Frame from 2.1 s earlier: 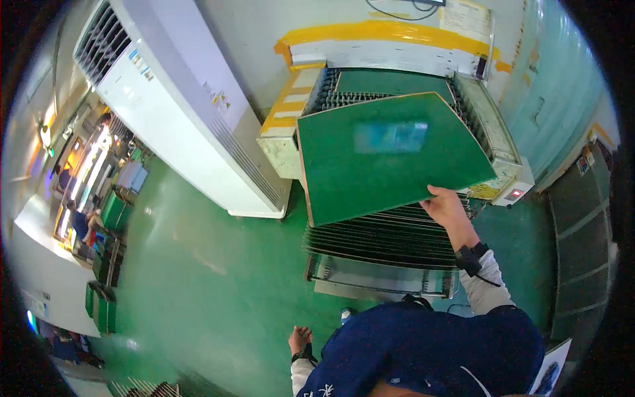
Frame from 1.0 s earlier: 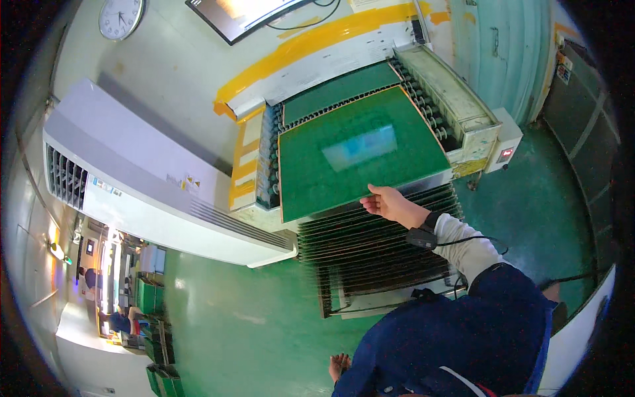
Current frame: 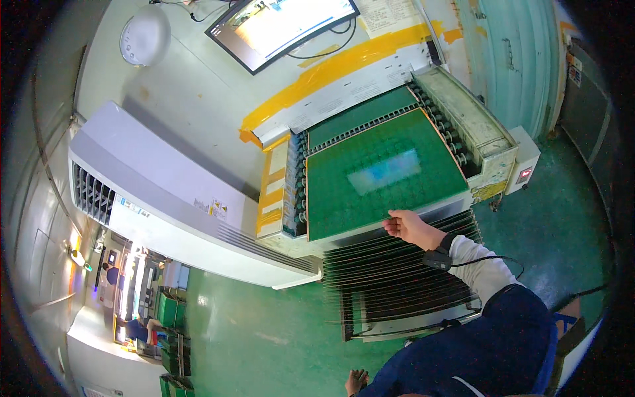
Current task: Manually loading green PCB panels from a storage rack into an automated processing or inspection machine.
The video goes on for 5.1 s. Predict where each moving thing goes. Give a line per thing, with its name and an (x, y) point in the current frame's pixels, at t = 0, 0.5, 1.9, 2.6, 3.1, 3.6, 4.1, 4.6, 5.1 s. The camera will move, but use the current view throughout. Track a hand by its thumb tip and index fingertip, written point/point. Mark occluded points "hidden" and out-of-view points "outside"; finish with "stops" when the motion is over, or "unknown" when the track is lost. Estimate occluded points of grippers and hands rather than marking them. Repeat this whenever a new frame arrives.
green PCB panel: (380, 173) (380, 168) (383, 125) stops
left hand: (351, 369)/(357, 369) (354, 367)/(359, 367) (359, 352)/(359, 351) (359, 356)/(356, 353) (355, 351)/(358, 351) (354, 348)/(358, 348) (355, 349)/(357, 349) (354, 348)/(358, 349) (363, 354)/(361, 349)
right hand: (392, 211)/(389, 218) (392, 209)/(388, 219) (526, 193)/(524, 197) stops

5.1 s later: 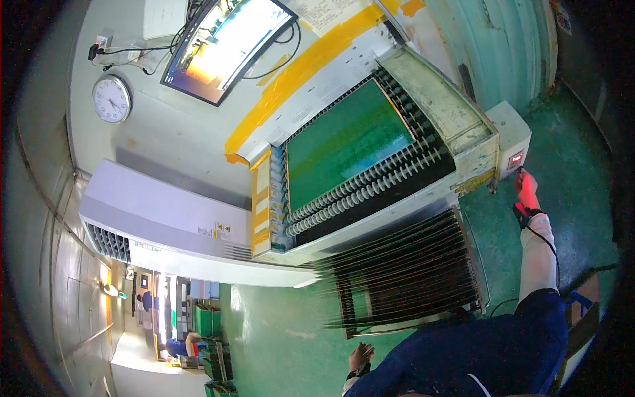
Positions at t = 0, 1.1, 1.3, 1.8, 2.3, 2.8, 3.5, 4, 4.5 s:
left hand: (367, 350)/(367, 344) (363, 346)/(367, 345) (362, 345)/(366, 344) (361, 345)/(366, 344) (367, 347)/(367, 344) (360, 344)/(364, 342) stops

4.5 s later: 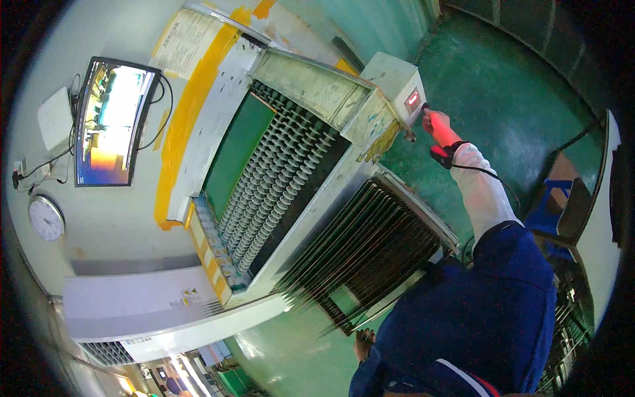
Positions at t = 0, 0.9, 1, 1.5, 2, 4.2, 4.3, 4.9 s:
green PCB panel: hidden (376, 278) (376, 278) (376, 278) (376, 278) (261, 217) (260, 207) (249, 206)
left hand: (358, 333)/(363, 330) (371, 344)/(377, 343) (373, 348)/(379, 347) (388, 367)/(394, 361) (398, 372)/(403, 366) (400, 364)/(406, 357) stops
right hand: (424, 110)/(426, 115) (362, 265)/(364, 261) (363, 293)/(364, 287) (371, 312)/(363, 305) (375, 325)/(359, 324) (301, 213)/(305, 214) (293, 205)/(298, 208) (279, 234)/(270, 221)

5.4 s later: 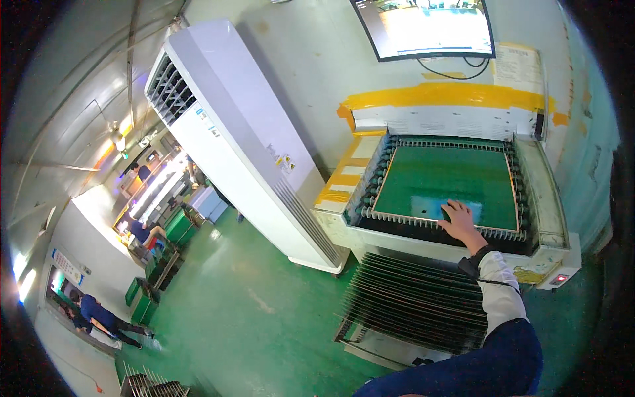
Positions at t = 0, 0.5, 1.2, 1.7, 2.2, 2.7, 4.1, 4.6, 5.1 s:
green PCB panel: (407, 337) (407, 337) (407, 337) (407, 337) (407, 337) (407, 337) (400, 330) stops
left hand: (316, 396)/outside outside outside outside (310, 396)/outside (307, 396)/outside outside outside outside
right hand: (442, 223)/(445, 207) (441, 221)/(445, 205) (441, 213)/(442, 197) (437, 237)/(437, 228) (407, 342)/(407, 335) (402, 351)/(405, 339) (413, 332)/(414, 323) (407, 335)/(408, 328) (413, 335)/(418, 327)

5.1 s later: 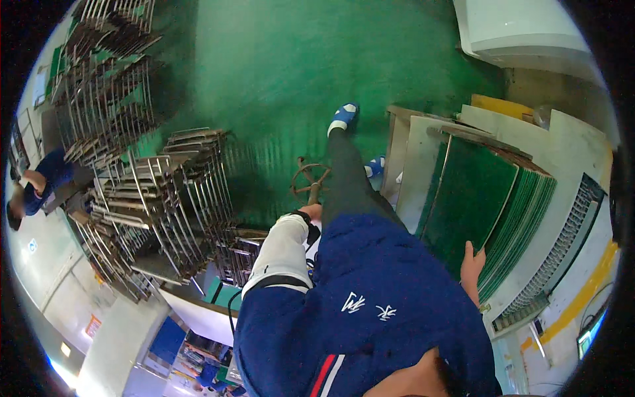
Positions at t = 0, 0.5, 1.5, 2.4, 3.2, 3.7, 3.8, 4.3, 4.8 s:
green PCB panel: (468, 208) (466, 216) (463, 210) (483, 271) (562, 281) (558, 261) (560, 258) (567, 253) (564, 258)
left hand: (325, 216)/(325, 213) (320, 193)/(320, 191) (297, 173)/(300, 174) (318, 143)/(318, 144) (365, 142)/(362, 143) (408, 126)/(403, 128) (413, 122)/(408, 125) (412, 113)/(406, 115) (384, 108)/(379, 111)
right hand: (471, 243)/(475, 239) (470, 249)/(474, 247) (470, 242)/(475, 240) (499, 298)/(504, 297) (535, 301)/(535, 300) (534, 275)/(532, 270) (534, 276)/(531, 264) (544, 268)/(547, 274) (540, 265)/(544, 270)

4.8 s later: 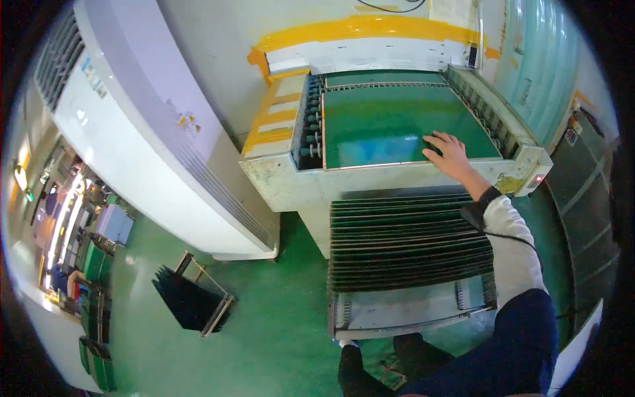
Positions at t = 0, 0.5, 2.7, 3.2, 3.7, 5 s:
green PCB panel: (401, 123) (393, 138) stops
left hand: (333, 354)/(336, 357) outside (360, 392)/(339, 386) (360, 391)/(334, 386) (360, 388)/(333, 384) (360, 394)/outside
right hand: (428, 154)/(429, 139) (444, 197)/(443, 184) (430, 268)/(427, 250) (440, 260)/(439, 240) (437, 257)/(433, 238) (459, 259)/(455, 235)

